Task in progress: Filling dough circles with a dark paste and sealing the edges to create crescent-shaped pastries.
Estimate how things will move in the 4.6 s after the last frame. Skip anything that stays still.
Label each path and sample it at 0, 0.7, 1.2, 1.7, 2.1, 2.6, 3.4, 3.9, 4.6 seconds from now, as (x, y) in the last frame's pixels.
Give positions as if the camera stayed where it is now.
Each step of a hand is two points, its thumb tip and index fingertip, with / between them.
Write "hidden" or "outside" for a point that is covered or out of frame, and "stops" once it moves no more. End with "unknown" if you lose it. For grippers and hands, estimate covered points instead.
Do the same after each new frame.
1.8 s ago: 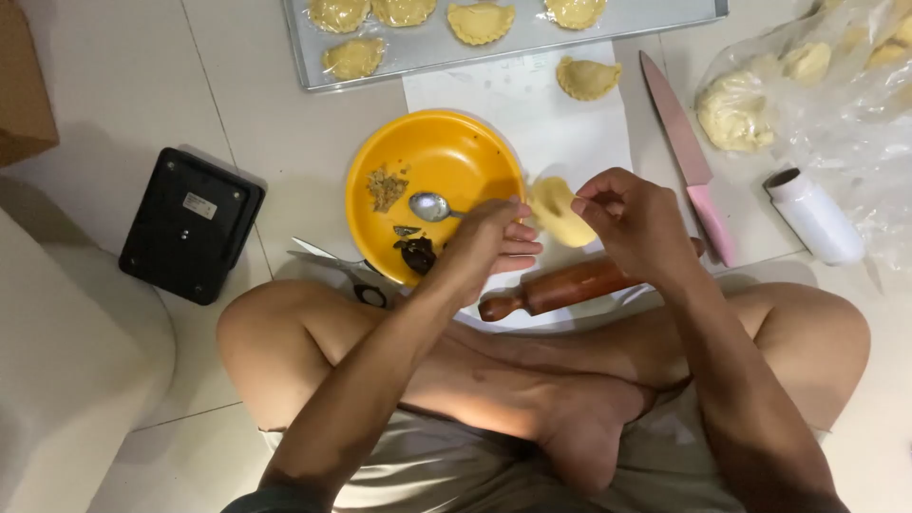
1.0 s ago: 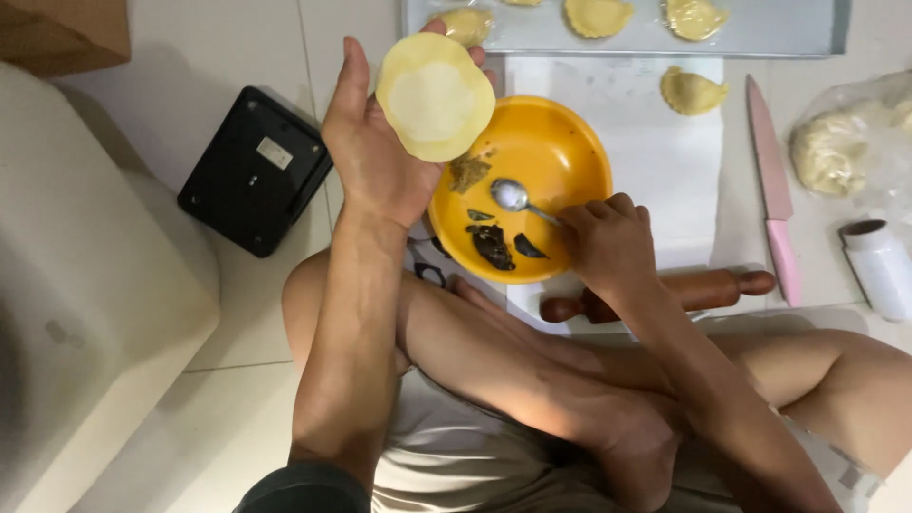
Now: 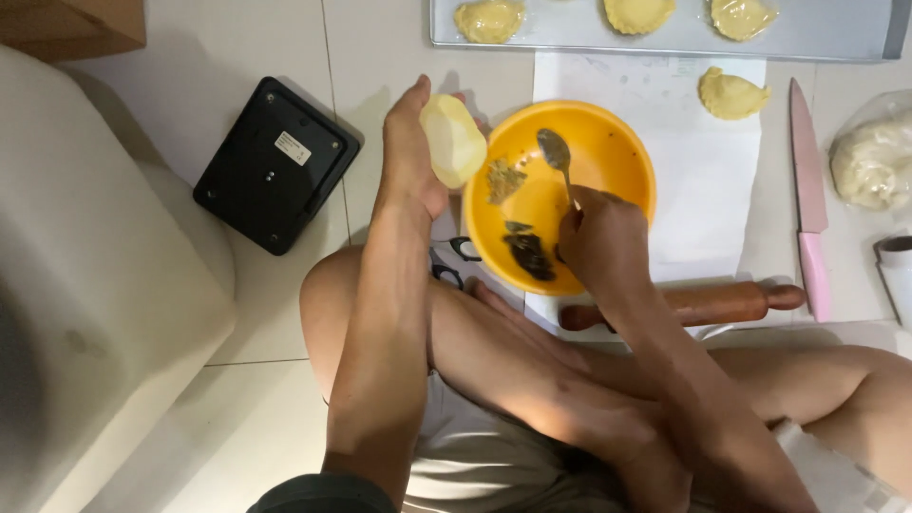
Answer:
round dough wrapper: (453, 140) (566, 208) (568, 231) (580, 236) (588, 245) (580, 251) (591, 214) (627, 225) (643, 236)
metal spoon: (561, 165) (715, 171) (646, 237) (664, 254) (635, 258) (629, 266) (683, 250) (662, 238) (717, 271)
orange plastic bowl: (560, 197) (666, 202) (684, 207) (681, 208) (659, 205) stops
portion of brownish filling: (503, 180) (604, 226) (603, 239) (604, 241) (600, 246) (600, 250) (648, 220) (610, 222) (627, 239)
small dark leaf: (517, 227) (641, 247) hidden hidden hidden hidden (637, 250) stops
left hand: (415, 82)/(455, 93) (564, 145)/(593, 170) (581, 161)/(592, 197) (602, 173)/(601, 202) (618, 186)/(610, 214) (605, 201)/(594, 217) (582, 161)/(607, 172) (604, 173)/(653, 181) (628, 232)/(676, 200)
right hand: (576, 217)/(573, 210) (734, 215)/(729, 201) (666, 284)/(656, 255) (677, 299)/(670, 280) (640, 303)/(632, 292) (631, 309)/(622, 307) (696, 301)/(695, 283) (679, 287)/(678, 272) (785, 316)/(775, 289)

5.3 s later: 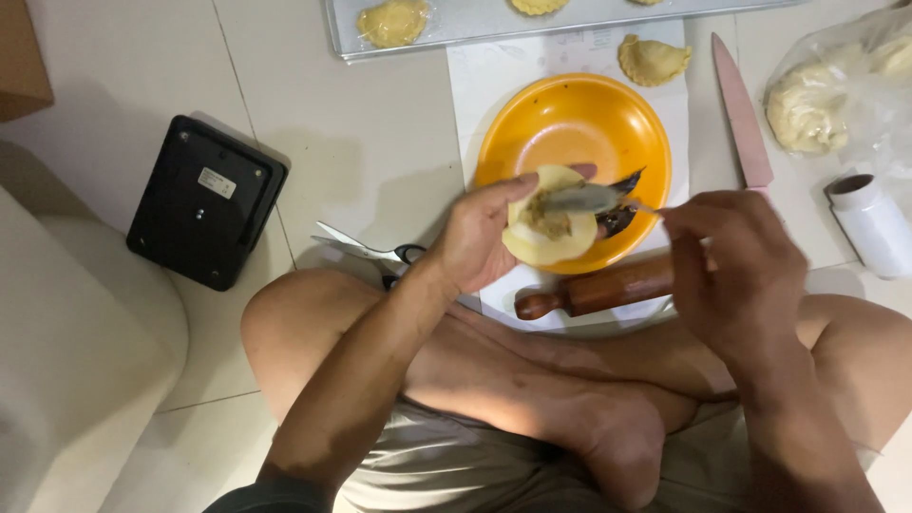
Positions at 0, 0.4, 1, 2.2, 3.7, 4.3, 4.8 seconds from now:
round dough wrapper: (550, 217) (471, 158) (489, 188) (487, 195) (506, 230) (497, 237) (462, 192)
metal spoon: (610, 200) (569, 181) (586, 254) (563, 230) (561, 242) (556, 244) (563, 235)
portion of brownish filling: (547, 218) (468, 157) (487, 186) (484, 193) (507, 228) (496, 233) (461, 189)
small dark leaf: (565, 223) (565, 223) (567, 219) (574, 165) stops
left hand: (529, 186)/(591, 171) (428, 115)/(479, 106) (468, 139)/(504, 143) (478, 133)/(507, 148) (517, 164)/(535, 202) (508, 169)/(509, 199) (447, 120)/(484, 156)
right hand: (681, 231)/(675, 219) (614, 211)/(602, 201) (614, 297)/(605, 279) (613, 257)/(589, 240) (601, 271)/(588, 254) (597, 275)/(580, 261) (610, 269)/(598, 254)

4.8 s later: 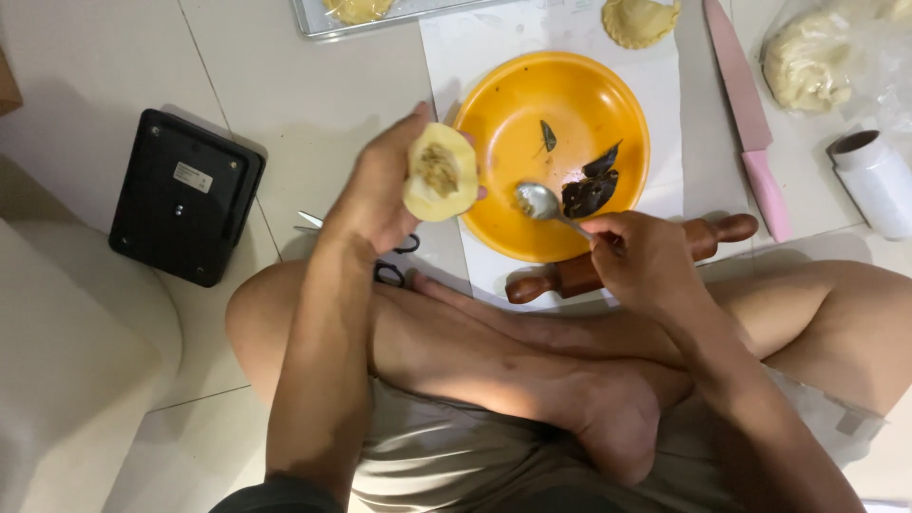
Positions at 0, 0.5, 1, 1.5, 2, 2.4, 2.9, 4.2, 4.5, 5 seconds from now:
round dough wrapper: (440, 172) (476, 219) (488, 216) (451, 185) (437, 161) (461, 202) (483, 213) (467, 151) (500, 156) (490, 148)
metal spoon: (551, 211) (563, 212) (536, 224) (534, 224) (543, 177) (527, 214) (532, 229) (562, 204) (555, 154) (518, 153)
orange plastic bowl: (551, 157) (551, 157) (551, 157) (551, 157) (551, 157) (551, 157) (538, 160) (519, 162) stops
portion of brownish filling: (439, 170) (476, 214) (487, 212) (450, 182) (434, 158) (460, 199) (485, 209) (464, 148) (503, 153) (496, 154)
left hand: (417, 97)/(462, 133) (481, 150)/(490, 180) (494, 153)/(500, 183) (441, 109)/(476, 144) (416, 100)/(454, 116) (457, 136)/(480, 166) (486, 151)/(491, 176) (432, 107)/(476, 99) (479, 150)/(515, 99) (480, 129)/(502, 89)
right hand: (601, 243)/(590, 228) (594, 259)/(582, 236) (566, 266)/(551, 252) (588, 246)/(569, 237) (587, 212)/(569, 197) (581, 242)/(559, 225) (577, 248)/(561, 238) (616, 254)/(596, 232) (599, 218)/(581, 187) (559, 222)/(543, 191)

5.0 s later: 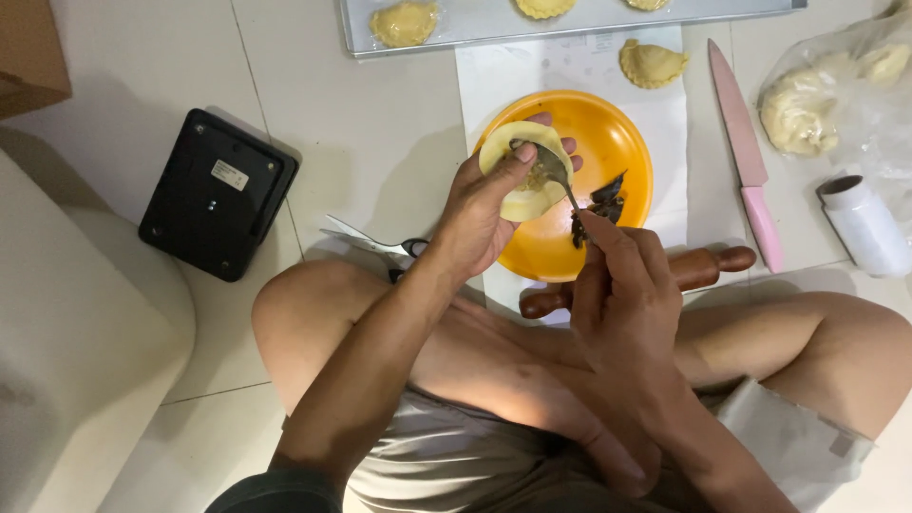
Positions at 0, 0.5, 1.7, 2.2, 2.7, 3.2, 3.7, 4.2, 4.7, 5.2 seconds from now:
round dough wrapper: (526, 171) (534, 176) (531, 173) (535, 173) (531, 171) (568, 196) (592, 187) (589, 190) (597, 190) (600, 177)
metal spoon: (561, 178) (573, 174) (572, 176) (573, 196) (595, 208) (687, 250) stops
portion of brownish filling: (532, 177) (539, 180) (536, 177) (521, 182) (527, 171) (566, 194) (591, 194) (585, 193) (591, 196) (596, 181)
left hand: (522, 152)/(541, 118) (531, 179)/(556, 128) (525, 178)/(557, 122) (495, 155)/(560, 122) (499, 146)/(557, 117) (523, 165)/(582, 132) (573, 173)/(582, 121) (535, 168)/(575, 134) (545, 171)/(591, 136) (551, 182)/(571, 124)
right hand: (594, 245)/(583, 215) (600, 254)/(595, 217) (597, 255)/(594, 217) (603, 268)/(602, 238) (615, 244)/(609, 222) (613, 205)/(606, 202) (613, 206)/(618, 199) (589, 211)/(618, 195) (606, 206)/(606, 184) (579, 218)/(596, 207)

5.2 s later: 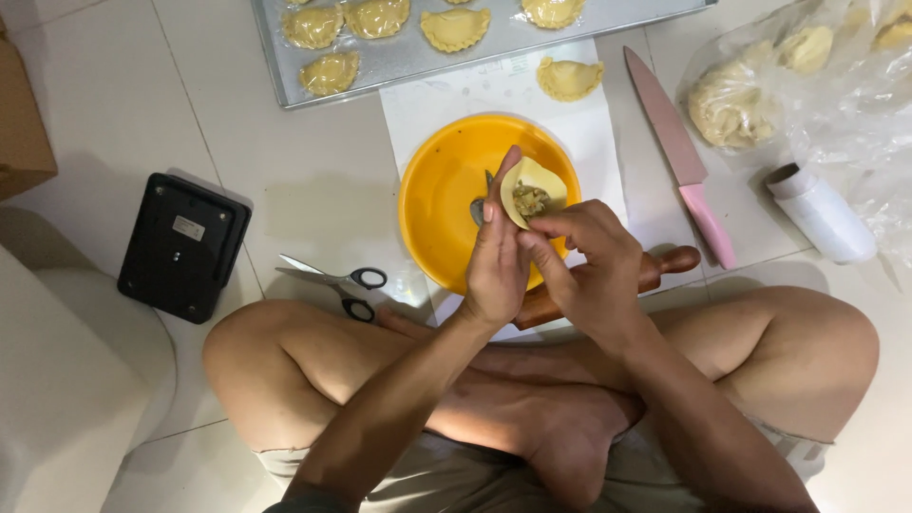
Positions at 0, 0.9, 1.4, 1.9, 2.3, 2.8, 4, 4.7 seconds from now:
round dough wrapper: (533, 195) (534, 200) (535, 205) (513, 192) (507, 194) (510, 203) (525, 207) (545, 206)
portion of brownish filling: (530, 200) (532, 196) (523, 192) (513, 188) (505, 185) (508, 199) (523, 203) (540, 194)
left hand: (485, 207)/(507, 151) (562, 221)/(520, 157) (536, 210)/(524, 161) (510, 189)/(504, 141) (507, 194)/(505, 143) (470, 179)/(511, 148) (476, 191)/(522, 154) (542, 215)/(547, 187)
right hand: (519, 236)/(530, 224) (563, 222)/(566, 213) (573, 210)/(586, 181) (565, 249)/(558, 241) (542, 255)/(551, 249) (575, 235)/(566, 233) (551, 236)/(560, 210) (568, 207)/(568, 189)

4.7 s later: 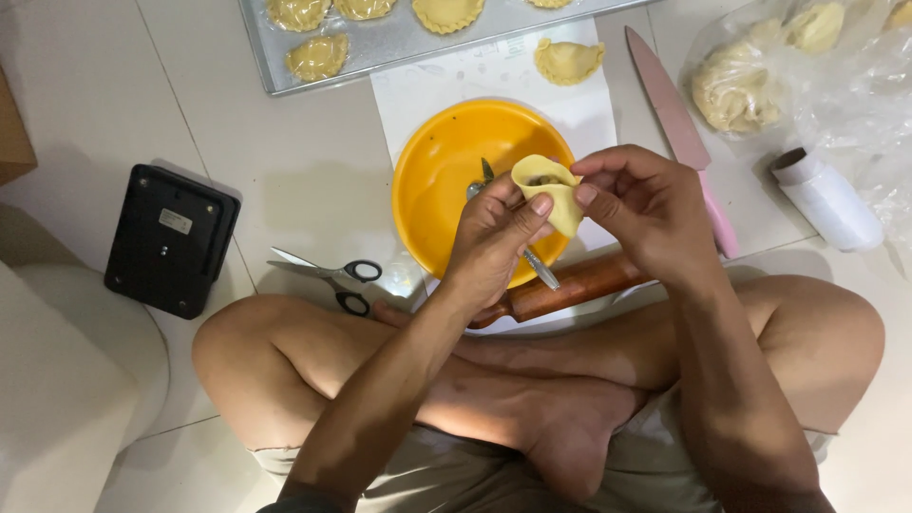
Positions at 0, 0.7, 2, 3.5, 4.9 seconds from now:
round dough wrapper: (549, 192) (558, 197) (570, 206) (580, 219) (536, 183)
left hand: (546, 202)/(552, 172) (562, 210)/(561, 177) (576, 225)/(572, 171) (585, 239)/(581, 169) (562, 215)/(529, 161)
right hand: (573, 194)/(574, 174) (594, 185)/(583, 172) (594, 192)/(614, 149) (595, 217)/(619, 145) (578, 201)/(576, 204)

